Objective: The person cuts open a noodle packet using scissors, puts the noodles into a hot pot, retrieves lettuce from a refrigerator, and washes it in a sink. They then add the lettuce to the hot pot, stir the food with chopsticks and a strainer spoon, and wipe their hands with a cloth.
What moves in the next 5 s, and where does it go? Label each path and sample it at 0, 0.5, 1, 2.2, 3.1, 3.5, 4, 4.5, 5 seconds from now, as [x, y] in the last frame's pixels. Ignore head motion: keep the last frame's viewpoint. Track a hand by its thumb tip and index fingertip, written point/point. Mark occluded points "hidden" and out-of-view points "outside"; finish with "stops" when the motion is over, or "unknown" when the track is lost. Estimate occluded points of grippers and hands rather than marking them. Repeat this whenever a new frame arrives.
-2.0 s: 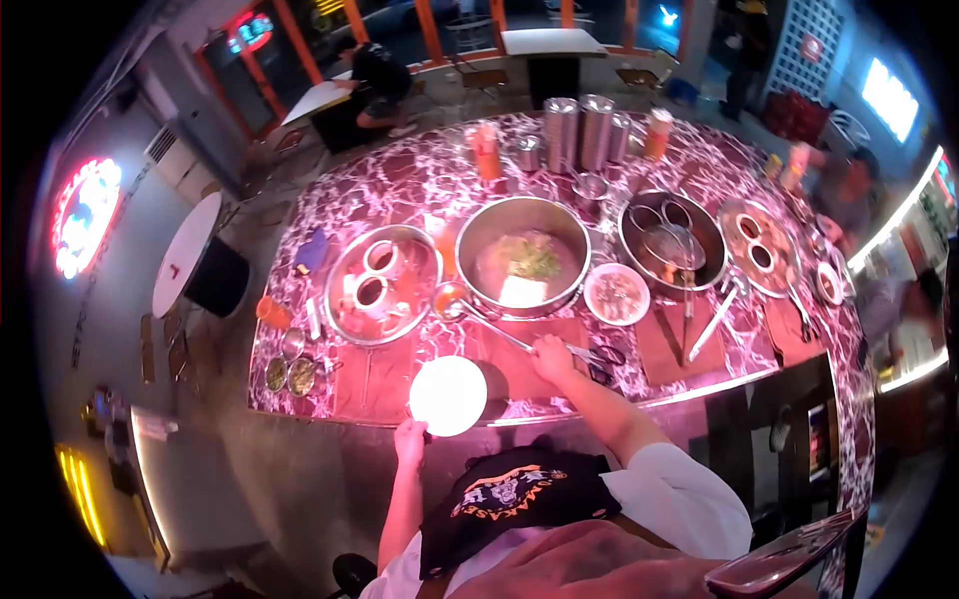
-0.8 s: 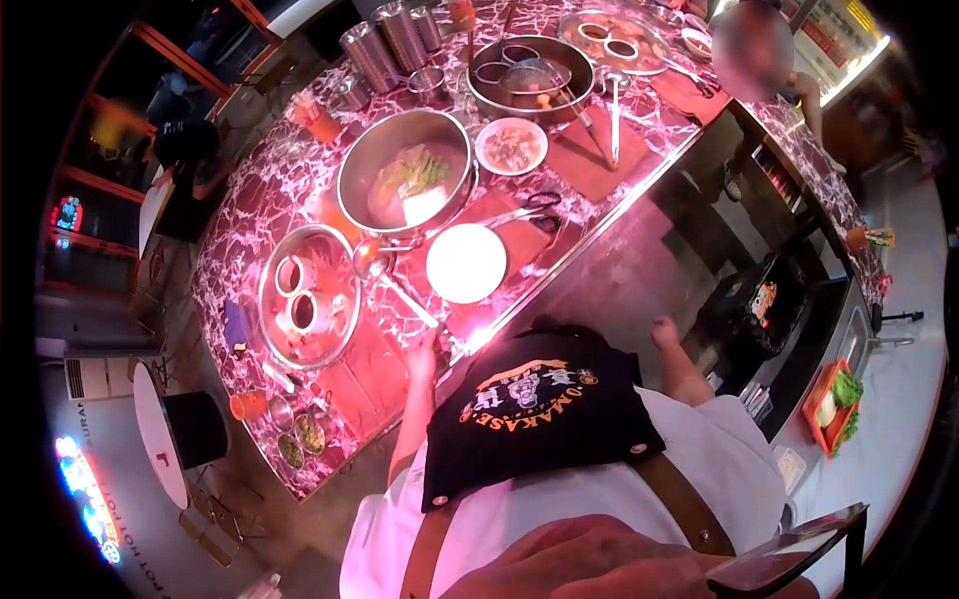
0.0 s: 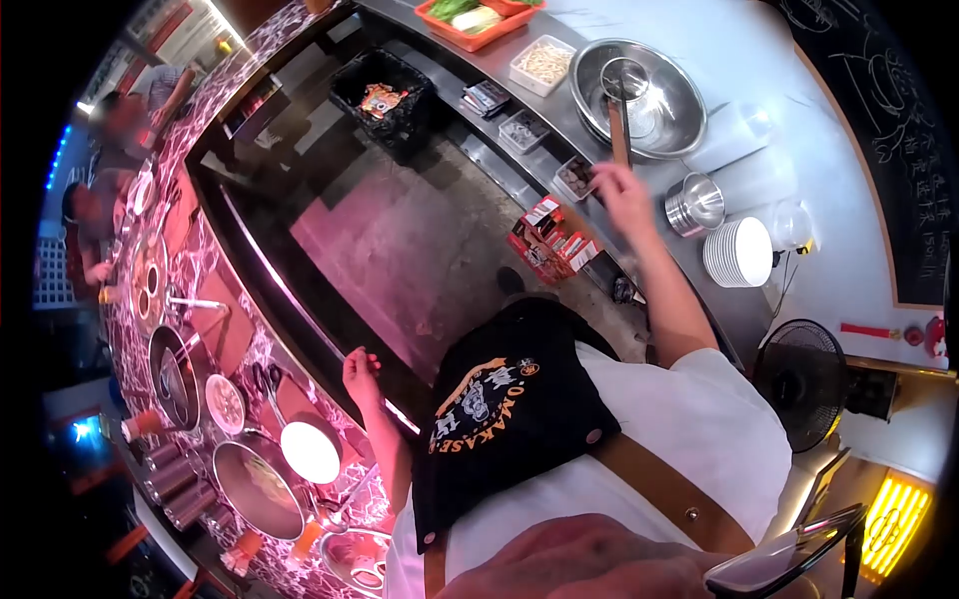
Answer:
wooden-handled mesh strainer: [619, 120] [619, 120] [560, 59] [346, 42] [333, 55] [294, 196] [291, 501] [306, 523] [303, 529]
long black chopsticks: [625, 120] [633, 101] [639, 63] outside outside [290, 107] [180, 319] [251, 487] [211, 468]
left hand: [360, 351]/[365, 348] [607, 166]/[611, 179] [552, 103]/[559, 98] [331, 98]/[323, 90] [329, 114]/[319, 107] [341, 272]/[324, 269] [375, 469]/[368, 482] [370, 505]/[369, 515] [333, 491]/[339, 502]
right hand: [601, 177]/[596, 170] [626, 138]/[630, 141] [644, 140]/[640, 130] outside [417, 11]/outside [338, 58]/[313, 87] [169, 334]/[184, 345] [236, 490]/[240, 485] [199, 473]/[203, 470]

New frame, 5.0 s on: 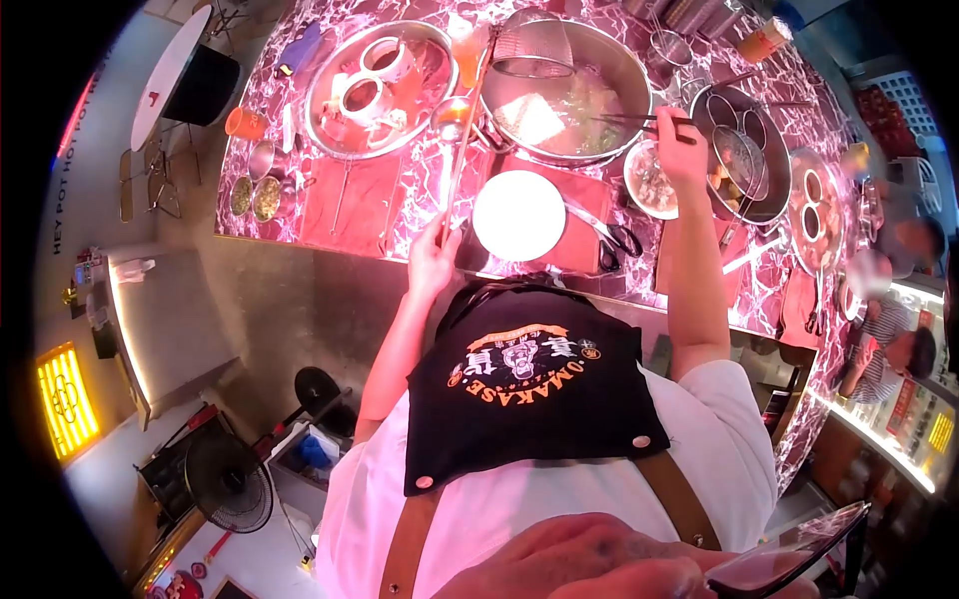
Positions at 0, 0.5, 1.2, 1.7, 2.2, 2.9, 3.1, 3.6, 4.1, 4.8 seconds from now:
wooden-handled mesh strainer: [479, 93] [488, 90] [508, 94] [507, 105] [538, 144] [547, 127] stops
long black chopsticks: [644, 123] [635, 96] [587, 129] [624, 139] [646, 153] [592, 149] [591, 153] [582, 143] [582, 143] hidden
left hand: [457, 234]/[445, 213] [482, 228]/[468, 208] [483, 190]/[474, 168] [509, 181]/[503, 174] [543, 189]/[548, 186] [422, 261]/[430, 268] [353, 272]/[359, 271] [334, 273]/[328, 283] [327, 270]/[324, 265] [430, 309]/[438, 303]
right hand: [661, 114]/[656, 117] [656, 94]/[650, 89] [617, 117]/[606, 117] [654, 133]/[643, 131] [678, 146]/[670, 143] [601, 185]/[603, 155] [616, 201]/[625, 174] [541, 324]/[544, 331] [512, 399]/[523, 398] [401, 456]/[401, 454]

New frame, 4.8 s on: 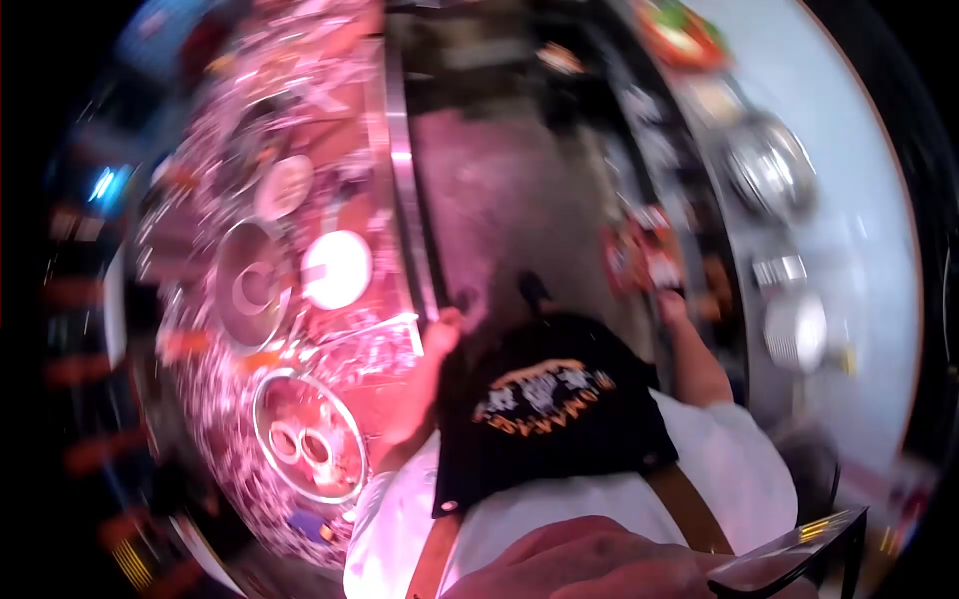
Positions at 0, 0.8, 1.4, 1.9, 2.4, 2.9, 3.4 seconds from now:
blue cloth: hidden [717, 401] [709, 428] [589, 561] [587, 575] [629, 574] [641, 539]
left hand: [460, 319]/[456, 315] [528, 420]/[520, 418] [594, 447]/[588, 439] [575, 552]/[586, 529] [567, 581]/[566, 570] [628, 566]/[630, 549] [652, 537]/[653, 518]
right hand: [656, 296]/[656, 297] [711, 400]/[716, 402] [677, 437]/[680, 425] [630, 531]/[627, 523] [620, 533]/[623, 523] outside [664, 580]/[614, 594]

